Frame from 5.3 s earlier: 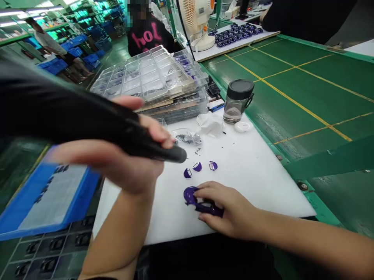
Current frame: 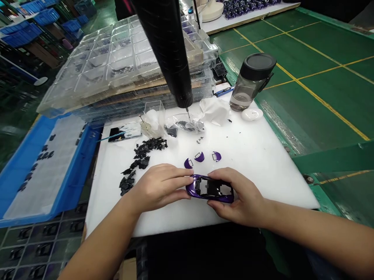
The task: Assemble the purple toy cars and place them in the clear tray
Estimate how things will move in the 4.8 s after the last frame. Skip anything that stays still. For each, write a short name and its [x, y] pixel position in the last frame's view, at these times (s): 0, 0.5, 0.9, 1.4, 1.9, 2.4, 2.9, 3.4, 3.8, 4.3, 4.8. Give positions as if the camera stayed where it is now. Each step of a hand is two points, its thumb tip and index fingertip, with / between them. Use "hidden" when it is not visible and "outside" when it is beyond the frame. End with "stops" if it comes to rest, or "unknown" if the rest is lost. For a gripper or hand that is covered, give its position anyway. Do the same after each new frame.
left hand: [191, 194]/[195, 180] [191, 195]/[195, 181] [192, 200]/[195, 183] [194, 203]/[196, 184] [194, 203]/[197, 183] [194, 202]/[197, 184] [194, 203]/[197, 184] [195, 202]/[198, 183] [194, 202]/[197, 183] [193, 196]/[196, 183] [188, 191]/[191, 187]
right hand: [212, 199]/[211, 178] [212, 200]/[212, 178] [212, 200]/[212, 177] [213, 201]/[212, 180] [213, 202]/[213, 180] [214, 202]/[213, 182] [214, 203]/[213, 181] [214, 204]/[213, 180] [214, 205]/[214, 180] [215, 200]/[212, 178] [214, 181]/[205, 179]

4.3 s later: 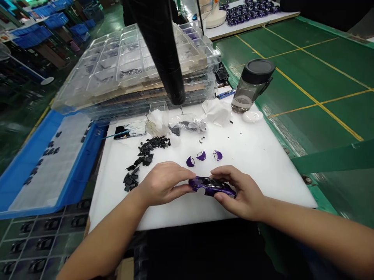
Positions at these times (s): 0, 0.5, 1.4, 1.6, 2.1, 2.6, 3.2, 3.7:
purple toy car body: [212, 187] [207, 186] [200, 183] [200, 186] [204, 181] [206, 181] stops
left hand: [195, 189]/[198, 177] [191, 184]/[194, 180] [189, 188]/[189, 170] [187, 191]/[188, 175] [196, 180]/[193, 173] [200, 184]/[195, 177] [201, 186]/[195, 180] [199, 187]/[193, 176]
right hand: [216, 194]/[213, 174] [215, 177]/[206, 175] [213, 187]/[204, 168] [214, 194]/[208, 168] [204, 178]/[206, 180] [206, 176]/[209, 182] [204, 179]/[210, 184] [207, 181]/[208, 186]

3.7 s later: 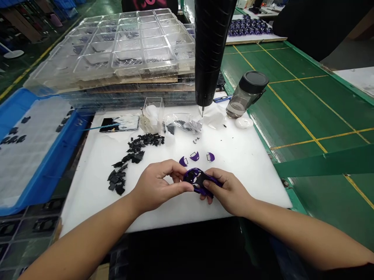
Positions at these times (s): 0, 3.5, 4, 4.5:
purple toy car body: hidden hidden [31, 225] outside
left hand: [194, 187]/[188, 175] [30, 226]/[22, 230] [31, 222]/[22, 225] outside

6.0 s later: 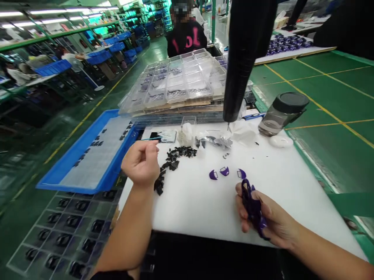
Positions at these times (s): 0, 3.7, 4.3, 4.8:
purple toy car body: [253, 208] [236, 201] [255, 212] [256, 212]
dark grey plastic insert: hidden hidden [193, 173] [203, 178]
small bunch of dark grey plastic inserts: hidden [153, 170] [188, 175] [187, 175]
left hand: [153, 144]/[157, 144] [142, 182]/[142, 177] [190, 175]/[186, 177] [203, 183]/[199, 183]
right hand: [265, 206]/[240, 196] [236, 195]/[229, 196] [250, 204]/[244, 201] [251, 201]/[244, 200]

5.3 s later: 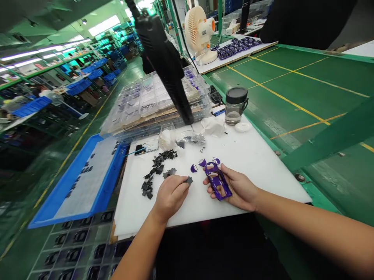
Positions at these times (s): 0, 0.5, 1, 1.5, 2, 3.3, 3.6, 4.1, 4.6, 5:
purple toy car body: [217, 181] [215, 177] [214, 176] [213, 176] [211, 175] [211, 176] [213, 181] [209, 185] stops
dark grey plastic insert: [189, 180] [206, 184] [210, 175] [208, 175] [208, 175] [210, 176] [213, 181] [211, 185] [208, 185] [207, 185]
left hand: [186, 185]/[190, 185] [200, 193]/[208, 183] [212, 184]/[216, 179] [209, 184]/[213, 183] [208, 184]/[213, 185] [212, 192]/[217, 180] [204, 180]/[200, 159] [206, 190]/[206, 171] [203, 191]/[203, 171] [202, 194]/[203, 171]
right hand: [218, 165]/[205, 171] [217, 164]/[206, 170] [216, 166]/[204, 167] [214, 165]/[204, 164] [213, 165]/[204, 165] [213, 165]/[205, 167] [213, 166]/[202, 172] [206, 181]/[206, 185] [208, 184]/[204, 187] [207, 185]/[205, 191]

